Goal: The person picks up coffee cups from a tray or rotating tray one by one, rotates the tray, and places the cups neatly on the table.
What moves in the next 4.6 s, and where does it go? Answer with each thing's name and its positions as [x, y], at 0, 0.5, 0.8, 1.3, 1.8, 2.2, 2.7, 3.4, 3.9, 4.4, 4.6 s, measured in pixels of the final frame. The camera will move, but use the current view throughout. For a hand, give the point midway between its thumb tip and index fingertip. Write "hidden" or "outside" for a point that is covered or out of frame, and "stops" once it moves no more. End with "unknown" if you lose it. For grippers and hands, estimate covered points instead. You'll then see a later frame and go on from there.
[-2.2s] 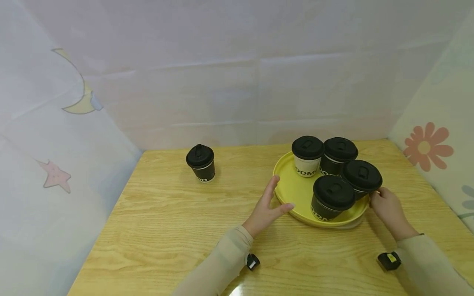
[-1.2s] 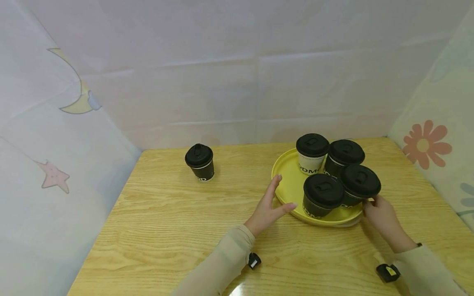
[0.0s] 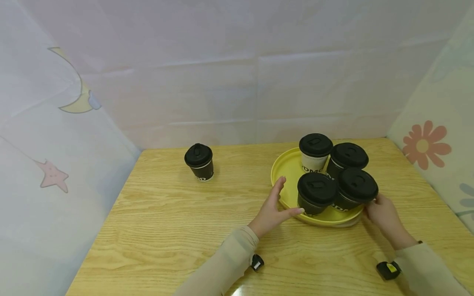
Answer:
black lidded coffee cup: hidden [309, 191] [308, 191] [305, 189] [302, 187] [299, 184] [296, 181] [296, 180] [296, 179] [290, 174] [282, 172]

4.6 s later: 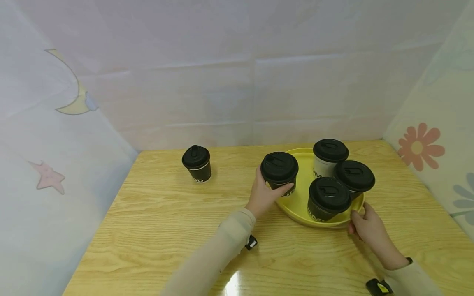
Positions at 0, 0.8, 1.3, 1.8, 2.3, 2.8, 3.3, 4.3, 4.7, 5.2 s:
black lidded coffee cup: [279, 173] [259, 174] [250, 175] [244, 176] [242, 177] [238, 175] [235, 173] stops
left hand: [286, 171] [264, 173] [253, 173] [248, 174] [246, 175] [242, 173] [239, 171] stops

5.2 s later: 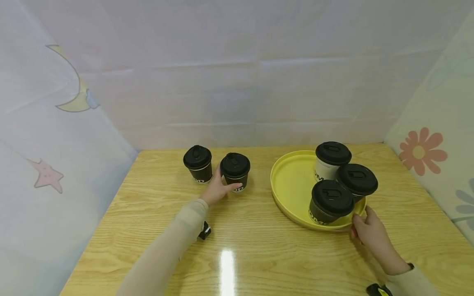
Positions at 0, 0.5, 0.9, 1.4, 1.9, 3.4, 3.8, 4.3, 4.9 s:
black lidded coffee cup: [236, 172] [235, 171] [235, 170] [234, 168] [234, 168] [226, 162] stops
left hand: [237, 170] [238, 172] [240, 171] [238, 170] [237, 169] [230, 164] stops

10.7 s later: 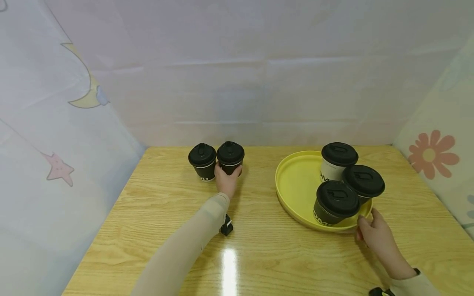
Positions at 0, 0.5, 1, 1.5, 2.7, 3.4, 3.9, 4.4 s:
left hand: [235, 163] [235, 162] [231, 169] [231, 175] [251, 178] [259, 179] [262, 180] [266, 180]
right hand: [375, 211] [374, 211] [374, 211] [372, 212] [371, 211] [381, 207] [379, 199] [377, 199]

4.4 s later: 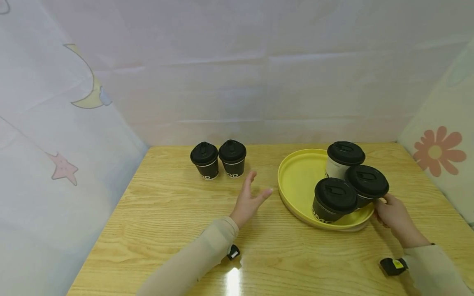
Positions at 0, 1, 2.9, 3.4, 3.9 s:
left hand: [268, 179] [279, 181] [295, 187] unknown

